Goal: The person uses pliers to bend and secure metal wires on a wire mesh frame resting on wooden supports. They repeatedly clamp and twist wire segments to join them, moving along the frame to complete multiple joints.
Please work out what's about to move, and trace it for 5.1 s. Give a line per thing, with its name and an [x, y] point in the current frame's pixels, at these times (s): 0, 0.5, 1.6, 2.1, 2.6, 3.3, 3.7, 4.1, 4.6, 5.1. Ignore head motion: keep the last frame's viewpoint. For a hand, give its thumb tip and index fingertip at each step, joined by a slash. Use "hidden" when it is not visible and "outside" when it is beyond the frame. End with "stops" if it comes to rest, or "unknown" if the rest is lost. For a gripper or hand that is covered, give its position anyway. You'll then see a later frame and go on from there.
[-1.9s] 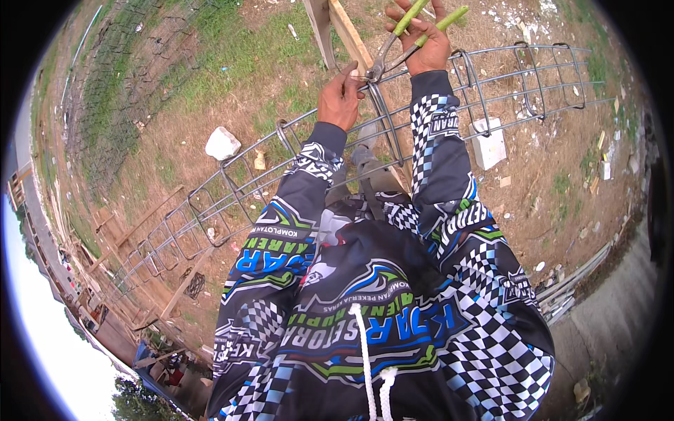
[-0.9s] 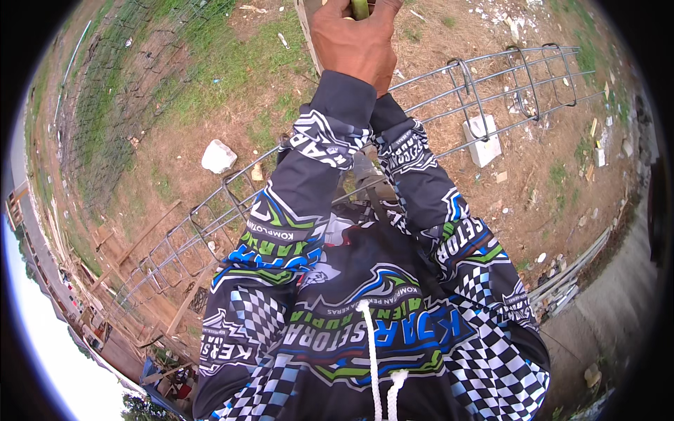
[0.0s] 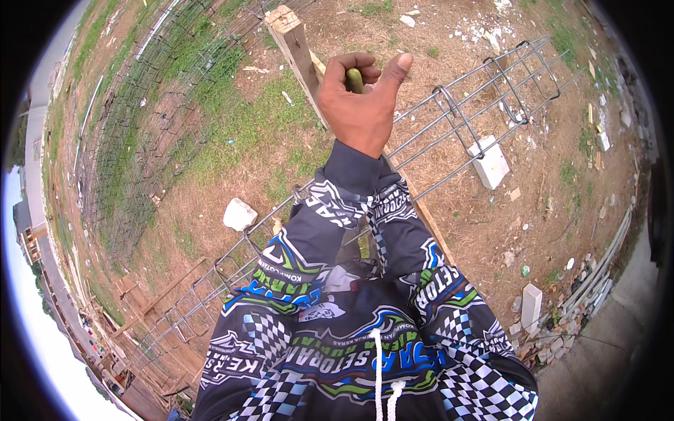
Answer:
green-handled pliers: [355, 81] [429, 146] hidden [426, 120] [369, 97] [392, 67] [384, 61] [377, 81] [380, 68] [389, 62]
left hand: [407, 54]/[375, 57] [458, 166]/[438, 158] [421, 168]/[402, 165] [472, 151]/[443, 136] [396, 61]/[390, 78] [431, 74]/[405, 86] [426, 55]/[398, 70] [436, 76]/[399, 67] [423, 55]/[395, 46] [422, 53]/[389, 49]
right hand: [338, 126]/[358, 117] [358, 113]/[362, 88] [352, 157]/[355, 146] [361, 110]/[373, 99] [338, 113]/[350, 90] [355, 118]/[361, 89] [335, 93]/[358, 70] [357, 101]/[374, 83] [353, 93]/[370, 76] [351, 86]/[361, 72]

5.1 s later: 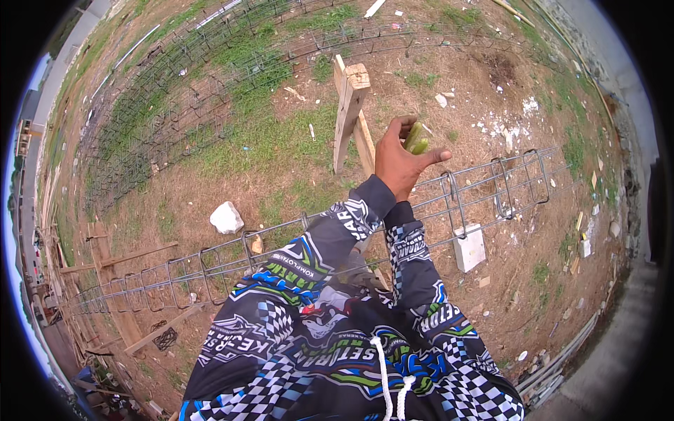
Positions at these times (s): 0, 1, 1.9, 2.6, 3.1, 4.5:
green-handled pliers: [415, 140] [357, 219] [290, 268] [330, 321] [444, 287] [406, 299]
left hand: [443, 142]/[419, 131] [345, 232]/[339, 219] [215, 297]/[213, 296] [205, 306]/[206, 303] [237, 323]/[240, 322] [204, 338]/[205, 335]
right hand: [378, 148]/[389, 139] [355, 198]/[362, 218] [299, 270]/[302, 254] [335, 316]/[352, 292] [453, 297]/[460, 275] [349, 264]/[346, 254]

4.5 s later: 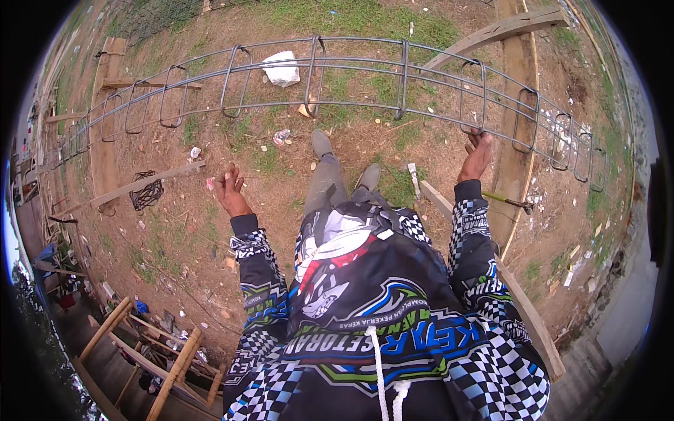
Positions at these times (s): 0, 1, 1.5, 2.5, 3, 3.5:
long steel rebar cage: [284, 82] [208, 92] [219, 86] [235, 68] [319, 62] [325, 59]
left hand: [225, 174]/[228, 171] [230, 111]/[233, 112] [190, 83]/[190, 87] [205, 45]/[206, 48] [201, 65]/[208, 67] [204, 57]/[208, 60]
right hand: [489, 136]/[477, 129] [494, 137]/[482, 134] [525, 128]/[512, 130] [498, 60]/[501, 57] [482, 83]/[486, 83] [499, 100]/[501, 104]

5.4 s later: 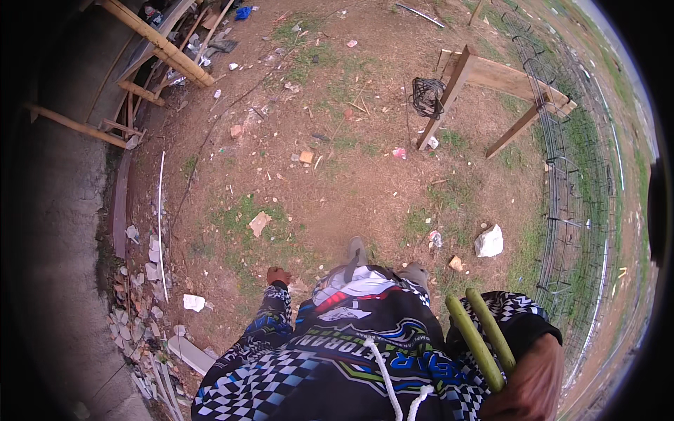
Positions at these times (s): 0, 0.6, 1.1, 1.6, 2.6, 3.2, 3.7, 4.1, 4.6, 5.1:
green-handled pliers: [484, 345] [433, 113] [391, 11] [437, 30] outside stops
long steel rebar cage: [558, 200] [558, 200] [558, 200] [558, 200] [558, 200] [558, 200] [558, 200] outside outside outside
left hand: [280, 263]/[281, 263] [272, 143]/[272, 145] [285, 143]/[278, 145] [330, 11]/[331, 14] outside outside outside outside outside outside
right hand: outside [421, 116]/[427, 128] [377, 7]/[375, 11] [431, 28]/[436, 33] outside outside outside outside outside outside

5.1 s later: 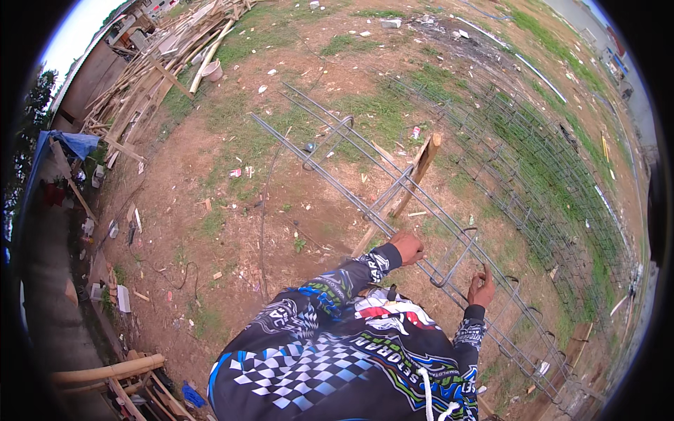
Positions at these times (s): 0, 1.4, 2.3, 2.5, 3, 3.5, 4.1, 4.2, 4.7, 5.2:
long steel rebar cage: [458, 263] [480, 294] stops
left hand: [425, 257]/[417, 253] [426, 263]/[428, 255] [438, 273]/[430, 266] [442, 276]/[429, 269] [446, 278]/[431, 270] [444, 285]/[429, 272] [443, 282]/[428, 270] [442, 281]/[428, 269] [434, 284]/[435, 274] [436, 288]/[436, 277]
right hand: [477, 276]/[485, 265] [415, 295]/[410, 298] [421, 278]/[410, 276] [423, 279]/[412, 277] [440, 297]/[438, 294] [440, 280]/[441, 277] [432, 290]/[444, 281] [435, 286]/[440, 281] [432, 286]/[431, 290] [450, 285]/[448, 275]

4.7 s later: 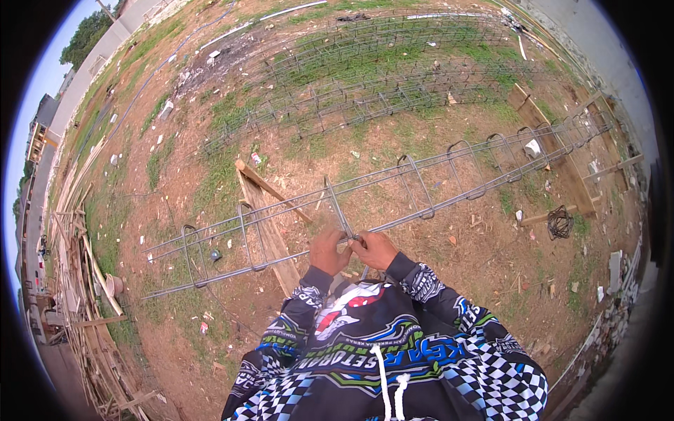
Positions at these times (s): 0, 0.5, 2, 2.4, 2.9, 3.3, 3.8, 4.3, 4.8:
green-handled pliers: hidden hidden hidden [295, 296] [327, 238] [395, 227] [380, 230] [388, 241] [381, 250]
left hand: [353, 243]/[344, 238] [359, 243]/[347, 238] [296, 282]/[284, 282] [293, 303]/[278, 298] [320, 242]/[296, 209] [368, 252]/[352, 234] [377, 248]/[356, 241] [363, 232]/[351, 242] [359, 228]/[346, 241]
right hand: [354, 245]/[360, 246] [358, 232]/[346, 230] [371, 231]/[366, 245] [382, 245]/[382, 250] [340, 260]/[323, 233] [412, 232]/[387, 219] [395, 225]/[375, 218] [401, 246]/[399, 238] [386, 262]/[389, 251]

